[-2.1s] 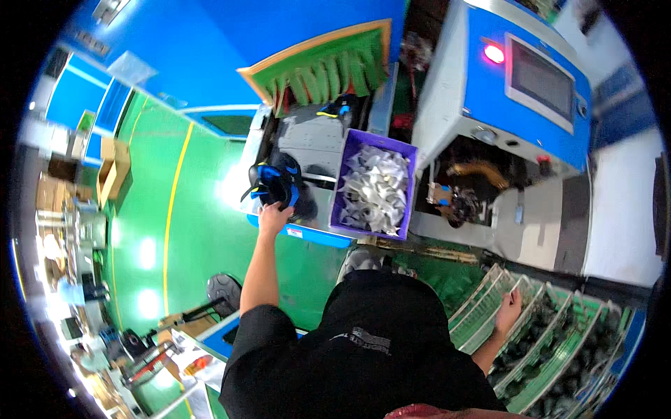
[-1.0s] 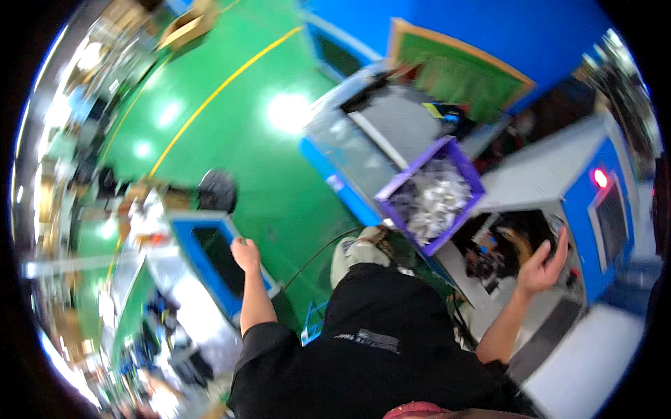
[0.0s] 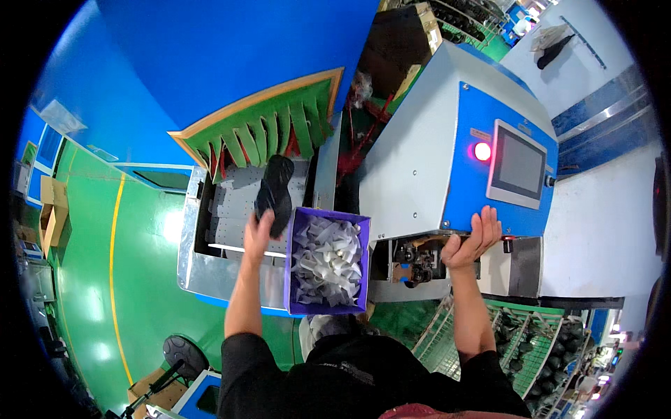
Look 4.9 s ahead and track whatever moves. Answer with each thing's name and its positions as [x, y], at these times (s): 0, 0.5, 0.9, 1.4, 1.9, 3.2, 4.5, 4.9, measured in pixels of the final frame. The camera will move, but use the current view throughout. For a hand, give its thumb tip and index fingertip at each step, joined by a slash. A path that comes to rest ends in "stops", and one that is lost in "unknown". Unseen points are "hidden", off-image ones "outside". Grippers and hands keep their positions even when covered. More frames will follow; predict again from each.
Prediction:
black and blue shoe: [274, 194] [406, 322] [464, 325] [480, 330] [465, 291] [429, 347] [388, 336] [344, 326]
dark green shoe last: hidden [352, 265] [412, 284] [444, 300] hidden [425, 282] [506, 341] hidden
left hand: [271, 212]/[272, 214] [386, 336]/[361, 315] [407, 309]/[399, 316] [427, 324]/[432, 315] [379, 311]/[377, 306] [409, 309]/[409, 326] [381, 314]/[375, 318] [299, 315]/[304, 304]
right hand: [459, 235]/[479, 215] [396, 306]/[405, 253] [450, 315]/[449, 281] [469, 319]/[450, 310] [449, 283]/[474, 257] [410, 363]/[432, 331] [499, 330]/[503, 335] [472, 326]/[470, 324]

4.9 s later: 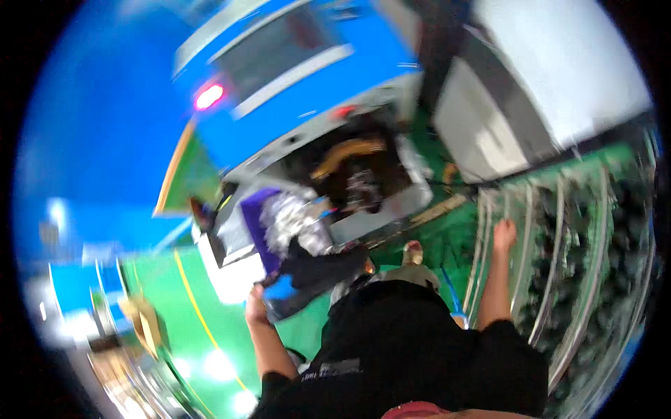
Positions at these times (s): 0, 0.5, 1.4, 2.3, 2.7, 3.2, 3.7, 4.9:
black and blue shoe: [309, 279] [235, 270] stops
black and blue shoe: [203, 214] [203, 214] [217, 224] [377, 263] [396, 251] [371, 201] [359, 190] [379, 263]
dark green shoe last: hidden hidden hidden [356, 248] [375, 235] hidden hidden [412, 213]
left hand: [256, 282]/[269, 273] [254, 280]/[241, 273] [243, 238]/[250, 235] [362, 279]/[361, 282] [371, 300]/[364, 308] [339, 250]/[346, 253] [326, 246]/[333, 249] [339, 243]/[358, 246]
right hand: [505, 219]/[504, 217] [274, 161]/[263, 135] [260, 165]/[256, 132] [404, 239]/[388, 244] [420, 240]/[412, 210] [374, 199]/[381, 154] [367, 189]/[364, 152] [415, 253]/[429, 219]

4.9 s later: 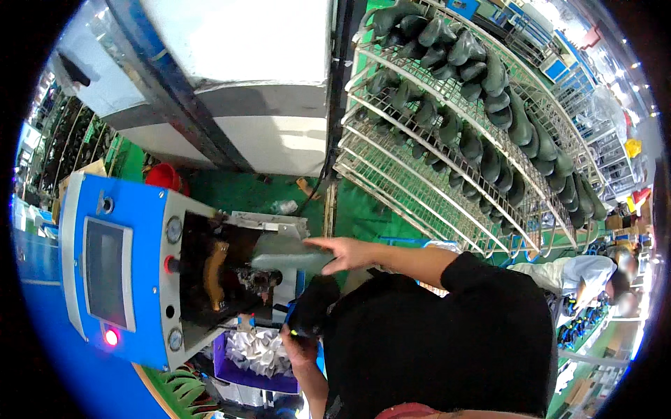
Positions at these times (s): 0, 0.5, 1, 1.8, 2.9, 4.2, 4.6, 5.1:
black and blue shoe: [278, 416] [278, 416] [278, 416] outside hidden hidden hidden hidden
black and blue shoe: [311, 308] [322, 306] [279, 404] [375, 408] hidden hidden hidden hidden
black and blue shoe: [205, 367] [205, 367] [205, 367] [205, 367] [207, 361] [265, 315] [285, 287] [288, 291]
dark green shoe last: [290, 255] [399, 108] hidden hidden hidden hidden hidden hidden
dark green shoe last: hidden hidden hidden hidden hidden [242, 322] [259, 287] hidden
small white plastic shoehorn insert: hidden hidden hidden hidden hidden [225, 320] [233, 283] [271, 315]
left hand: [283, 326]/[299, 311] [294, 322]/[308, 316] outside [395, 406]/[398, 410] [226, 360]/[225, 369] [263, 345]/[280, 338] [258, 344]/[267, 327] [274, 318]/[276, 319]
right hand: [325, 271]/[305, 243] [379, 130]/[391, 120] [375, 177]/[374, 172] [271, 287]/[261, 286] [191, 330]/[162, 312] [256, 304]/[231, 276] [270, 259]/[259, 272] [284, 285]/[262, 259]

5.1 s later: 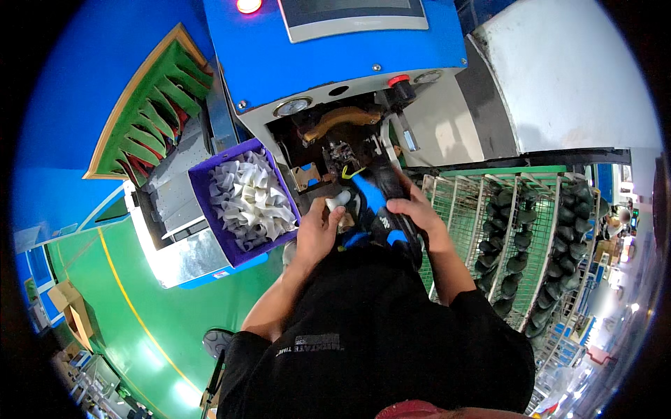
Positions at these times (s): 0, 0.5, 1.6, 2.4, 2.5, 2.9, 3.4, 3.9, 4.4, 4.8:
black and blue shoe: [386, 209] [361, 164] [357, 242] [378, 237] [381, 238] [363, 234] [180, 236] [177, 255] stops
black and blue shoe: hidden hidden hidden hidden hidden hidden [145, 183] [145, 183] [141, 176] [199, 224]
dark green shoe last: hidden hidden [345, 171] [486, 235] [495, 242] hidden hidden hidden hidden hidden
small white plastic shoehorn insert: [338, 200] [300, 213] hidden hidden hidden hidden hidden hidden hidden hidden
left hand: [342, 206]/[331, 206] [301, 217]/[290, 225] [337, 213]/[355, 221] [354, 214]/[362, 229] [360, 213]/[365, 228] [346, 217]/[337, 221] [185, 268]/[188, 259] [169, 208]/[152, 197] [154, 183]/[139, 182] [205, 242]/[197, 221]
right hand: [388, 202]/[387, 165] [343, 167]/[365, 121] [353, 272]/[361, 223] [465, 241]/[481, 242] [475, 239]/[489, 243] [483, 234]/[487, 236] [409, 184]/[409, 170] [320, 109]/[325, 68] [315, 119]/[324, 72] [253, 223]/[247, 163]

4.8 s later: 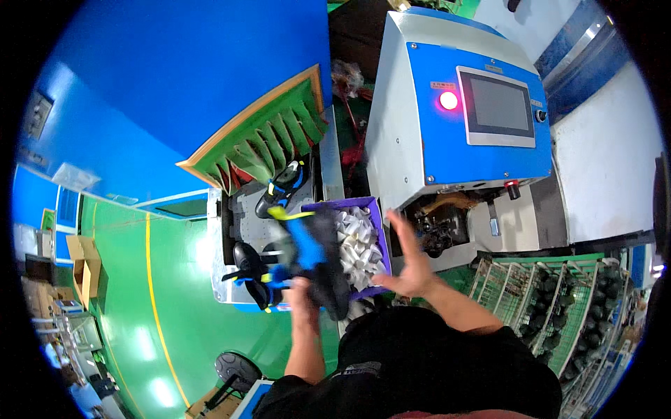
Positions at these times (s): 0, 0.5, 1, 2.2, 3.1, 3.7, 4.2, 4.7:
black and blue shoe: [254, 274] [254, 274] [254, 274] [254, 274] [254, 274] [254, 274] [254, 274] [237, 274]
black and blue shoe: [315, 260] [457, 296] [474, 290] [461, 232] [418, 302] [480, 315] [357, 292] [267, 270]
dark green shoe last: hidden [423, 277] hidden hidden [453, 265] [533, 335] hidden hidden
small white plastic shoehorn insert: hidden [408, 267] [436, 271] hidden hidden hidden hidden hidden
left hand: [312, 277]/[300, 256] [428, 308]/[426, 313] [444, 274]/[435, 277] [402, 266]/[396, 264] [403, 279]/[400, 287] [460, 309]/[452, 301] [316, 319]/[314, 301] [284, 301]/[277, 295]
right hand: [380, 270]/[398, 221] [460, 299]/[452, 280] [477, 289]/[472, 255] [452, 237]/[472, 208] [454, 296]/[463, 270] [513, 332]/[519, 337] [484, 332]/[481, 332] [455, 285]/[456, 273]

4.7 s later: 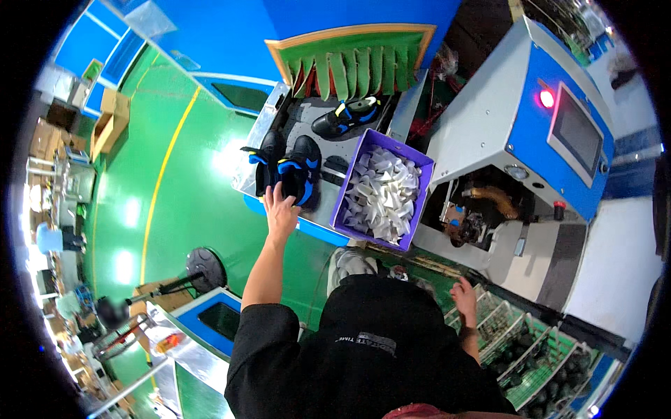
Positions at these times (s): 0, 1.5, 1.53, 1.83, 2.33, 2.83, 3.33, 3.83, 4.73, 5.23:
black and blue shoe: [346, 117] [346, 117] [346, 117] [346, 118] [329, 131] [457, 234] [503, 280] [481, 276] [487, 231] [447, 296]
dark green shoe last: [360, 107] [360, 107] [360, 107] [358, 109] [326, 114] [426, 204] [506, 245] [471, 249] [474, 243] [476, 240]
small white plastic shoehorn insert: [371, 101] [371, 101] [371, 101] [367, 104] [335, 98] [428, 190] [518, 226] [458, 246] hidden hidden
left hand: [297, 211]/[294, 202] [298, 217]/[288, 200] [313, 195]/[304, 174] [348, 131]/[338, 112] [323, 141]/[307, 132] [440, 252]/[410, 237] [447, 225]/[447, 242] [451, 248]/[438, 248] [395, 209]/[384, 203] [449, 265]/[441, 288]
right hand: [453, 286]/[459, 276] [513, 165]/[530, 149] [511, 157]/[529, 142] [505, 180]/[529, 164] [499, 165]/[520, 154] [459, 247]/[478, 197] [520, 281]/[505, 258] [488, 275]/[498, 254] [476, 228]/[512, 214] [436, 315]/[470, 289]

